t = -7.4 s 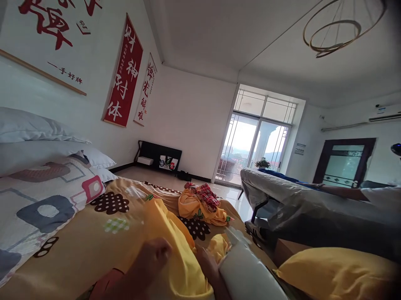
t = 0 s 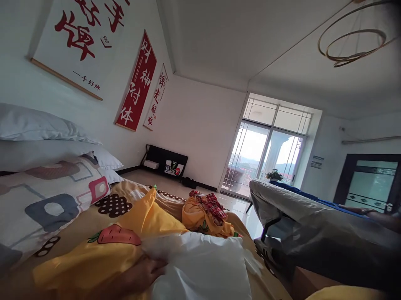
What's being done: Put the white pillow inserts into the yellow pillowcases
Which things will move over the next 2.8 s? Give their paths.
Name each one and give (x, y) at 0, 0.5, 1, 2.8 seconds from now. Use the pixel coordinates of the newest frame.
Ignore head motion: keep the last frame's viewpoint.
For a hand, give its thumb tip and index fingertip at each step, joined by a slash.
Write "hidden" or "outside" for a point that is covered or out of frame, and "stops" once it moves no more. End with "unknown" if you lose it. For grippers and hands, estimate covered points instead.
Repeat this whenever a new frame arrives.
yellow pillowcase with rabbit and carrot print: (119, 246) (112, 257) (108, 252) (121, 261)
white pillow insert: hidden (195, 278) (196, 294) (194, 277)
left hand: (166, 271)/(171, 271) outside outside (162, 293)/(159, 273)

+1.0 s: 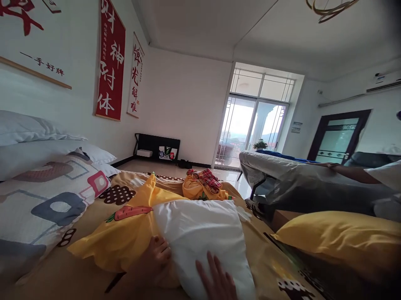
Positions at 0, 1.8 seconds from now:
yellow pillowcase with rabbit and carrot print: (125, 231) (138, 235)
white pillow insert: (204, 243) (201, 233)
left hand: (168, 262)/(169, 266) (178, 248)/(172, 236)
right hand: (218, 283)/(199, 259) (191, 275)/(185, 274)

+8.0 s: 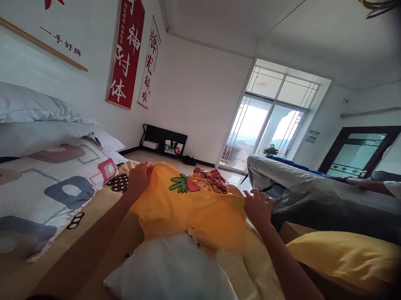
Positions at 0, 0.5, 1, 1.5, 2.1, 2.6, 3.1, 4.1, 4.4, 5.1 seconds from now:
yellow pillowcase with rabbit and carrot print: (188, 208) (178, 212) (184, 212) (184, 212) (184, 212) (184, 212) (184, 212) (193, 194) (190, 196) (197, 191)
white pillow insert: (172, 271) (172, 271) (172, 271) (191, 253) (188, 214) (182, 233) (183, 229) (182, 226) (173, 227) (190, 224)
left hand: (150, 171)/(149, 171) (166, 221)/(169, 211) unknown
right hand: (244, 204)/(240, 202) (203, 234)/(202, 222) unknown

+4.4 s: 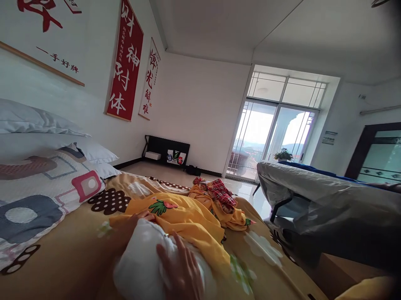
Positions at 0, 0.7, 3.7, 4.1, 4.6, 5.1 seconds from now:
yellow pillowcase with rabbit and carrot print: (175, 218) (181, 214) (170, 218) (160, 213) (131, 256) (167, 185)
white pillow insert: (154, 267) (179, 259) (177, 260) (161, 251) (170, 244) (182, 234)
left hand: (150, 223)/(154, 223) (153, 224)/(160, 215) (161, 235)/(174, 222) (143, 213)/(148, 211) (159, 236)/(153, 260) (144, 178)/(135, 181)
right hand: (173, 265)/(162, 245) (215, 248)/(207, 234) (151, 271)/(156, 245) (185, 253)/(179, 252) unknown

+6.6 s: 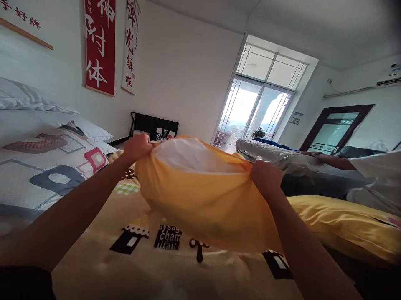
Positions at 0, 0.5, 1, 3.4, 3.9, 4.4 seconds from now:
yellow pillowcase with rabbit and carrot print: (204, 200) (235, 231) (248, 245) hidden (162, 201) (186, 192)
white pillow insert: (194, 160) (210, 189) (206, 215) hidden (144, 241) (173, 245)
left hand: (155, 144)/(148, 147) (173, 186)/(158, 204) (173, 236)/(173, 234) unknown

